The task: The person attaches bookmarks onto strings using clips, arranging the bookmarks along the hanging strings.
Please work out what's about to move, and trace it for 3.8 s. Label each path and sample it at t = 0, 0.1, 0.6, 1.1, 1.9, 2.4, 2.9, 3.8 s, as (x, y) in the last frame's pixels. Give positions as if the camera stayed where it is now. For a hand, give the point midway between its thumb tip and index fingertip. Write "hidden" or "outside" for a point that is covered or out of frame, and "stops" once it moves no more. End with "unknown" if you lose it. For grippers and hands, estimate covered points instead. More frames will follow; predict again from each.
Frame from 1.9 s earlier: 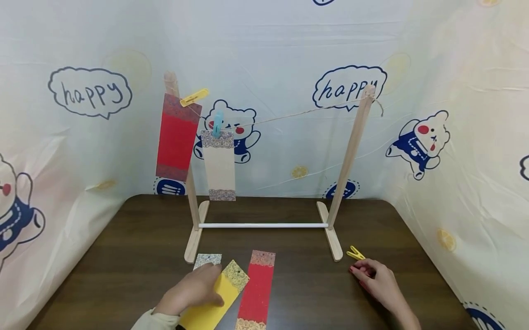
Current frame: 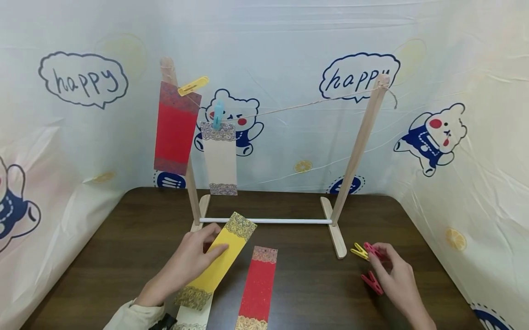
yellow bookmark: (217, 260) (217, 258) (219, 252) (218, 247) (223, 235) (224, 231) (228, 225) (221, 219)
pinkish-red clip: (373, 249) (371, 248) (369, 240) (362, 234) (339, 217) (331, 211) (320, 208) (311, 186)
left hand: (217, 247) (218, 244) (217, 238) (217, 232) (221, 220) (221, 216) (226, 211) (221, 203)
right hand: (363, 252) (363, 251) (359, 243) (354, 238) (330, 221) (326, 216) (313, 211) (307, 181)

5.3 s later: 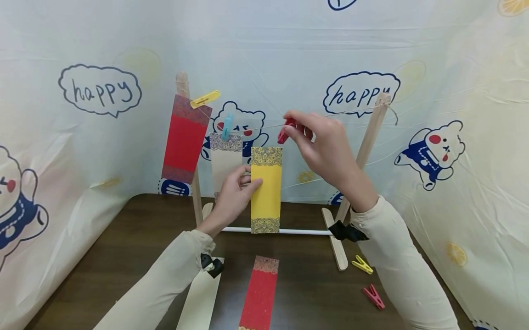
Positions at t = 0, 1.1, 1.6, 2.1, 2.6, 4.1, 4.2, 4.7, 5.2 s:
yellow bookmark: (266, 190) (266, 177) (263, 178) (263, 180) (262, 174) stops
pinkish-red clip: (286, 131) (270, 123) (268, 127) (265, 133) stops
left hand: (252, 177) (252, 163) (251, 164) (250, 166) (241, 196) (214, 251) (212, 254) (210, 264) (214, 271)
right hand: (276, 125) (256, 114) (253, 119) (250, 126) (258, 129) (313, 200) (316, 207) (329, 236) (346, 249)

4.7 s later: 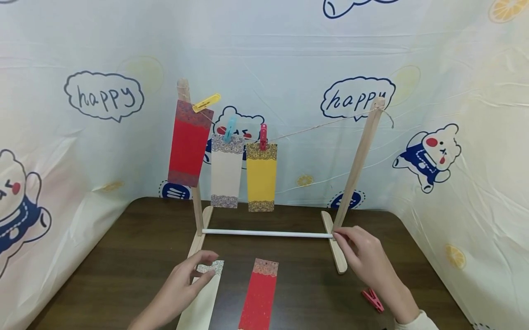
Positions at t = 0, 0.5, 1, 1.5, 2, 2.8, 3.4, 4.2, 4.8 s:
cream bookmark: (203, 303) (203, 303) (203, 303) (203, 303) (203, 303) (204, 309) (208, 293) (202, 294) (200, 290)
left hand: (210, 265) (214, 272) (207, 278) (193, 273) (190, 279) (200, 289) (196, 291) (200, 282) (204, 273)
right hand: (327, 237) (344, 251) (351, 261) (357, 262) (360, 263) (356, 274) (355, 274) (359, 279) (360, 273)

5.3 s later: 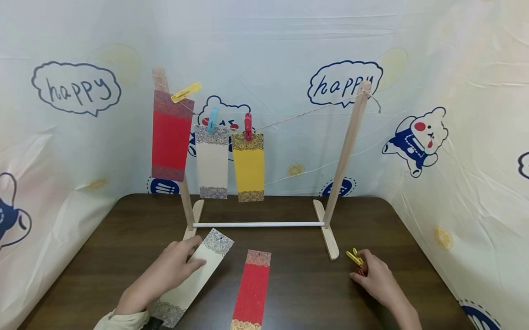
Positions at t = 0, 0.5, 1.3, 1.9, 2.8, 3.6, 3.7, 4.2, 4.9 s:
cream bookmark: (193, 277) (194, 276) (208, 256) (222, 245) (227, 240) (232, 240) (231, 240) (234, 243) (246, 235)
red clip: (362, 270) (361, 262) (357, 239) (356, 222) (331, 204) (327, 202) (327, 201) (328, 201) (336, 200)
left hand: (193, 259) (193, 258) (209, 241) (219, 233) (223, 230) (228, 231) (229, 231) (231, 232) (244, 223)
right hand: (346, 266) (346, 260) (347, 233) (347, 217) (327, 203) (324, 202) (324, 202) (326, 201) (333, 198)

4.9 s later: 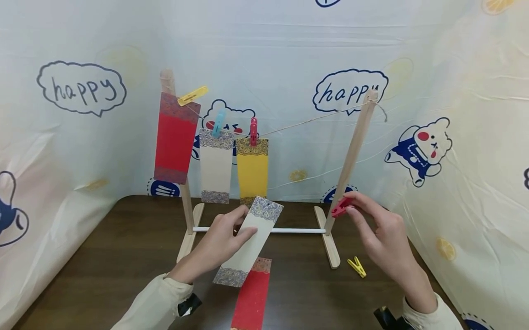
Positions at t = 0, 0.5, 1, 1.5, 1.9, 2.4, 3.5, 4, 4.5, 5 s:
cream bookmark: (249, 241) (261, 228) (270, 217) (280, 205) (282, 193) (296, 181) (294, 175) (294, 175) (288, 174) (288, 173)
red clip: (341, 207) (337, 199) (336, 177) (324, 154) (310, 141) (297, 122) (293, 125) (291, 130) stops
left hand: (247, 229) (256, 216) (263, 204) (269, 192) (269, 183) (283, 167) (279, 165) (280, 164) (279, 183) (267, 213)
right hand: (338, 206) (332, 196) (329, 174) (317, 149) (303, 134) (289, 111) (279, 116) (277, 120) (278, 124) (289, 133)

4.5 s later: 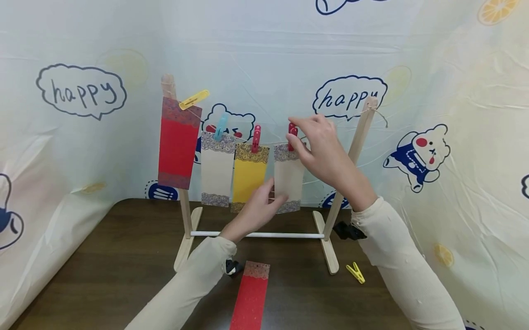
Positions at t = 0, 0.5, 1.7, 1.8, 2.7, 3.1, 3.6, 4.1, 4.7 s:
left hand: (279, 187) (266, 217) (240, 248) (238, 250) (233, 276) (238, 289) (239, 294) (239, 297) (242, 299)
right hand: (279, 129) (290, 137) (318, 196) (319, 201) (327, 243) (337, 258) (344, 268) (347, 274) (344, 284)

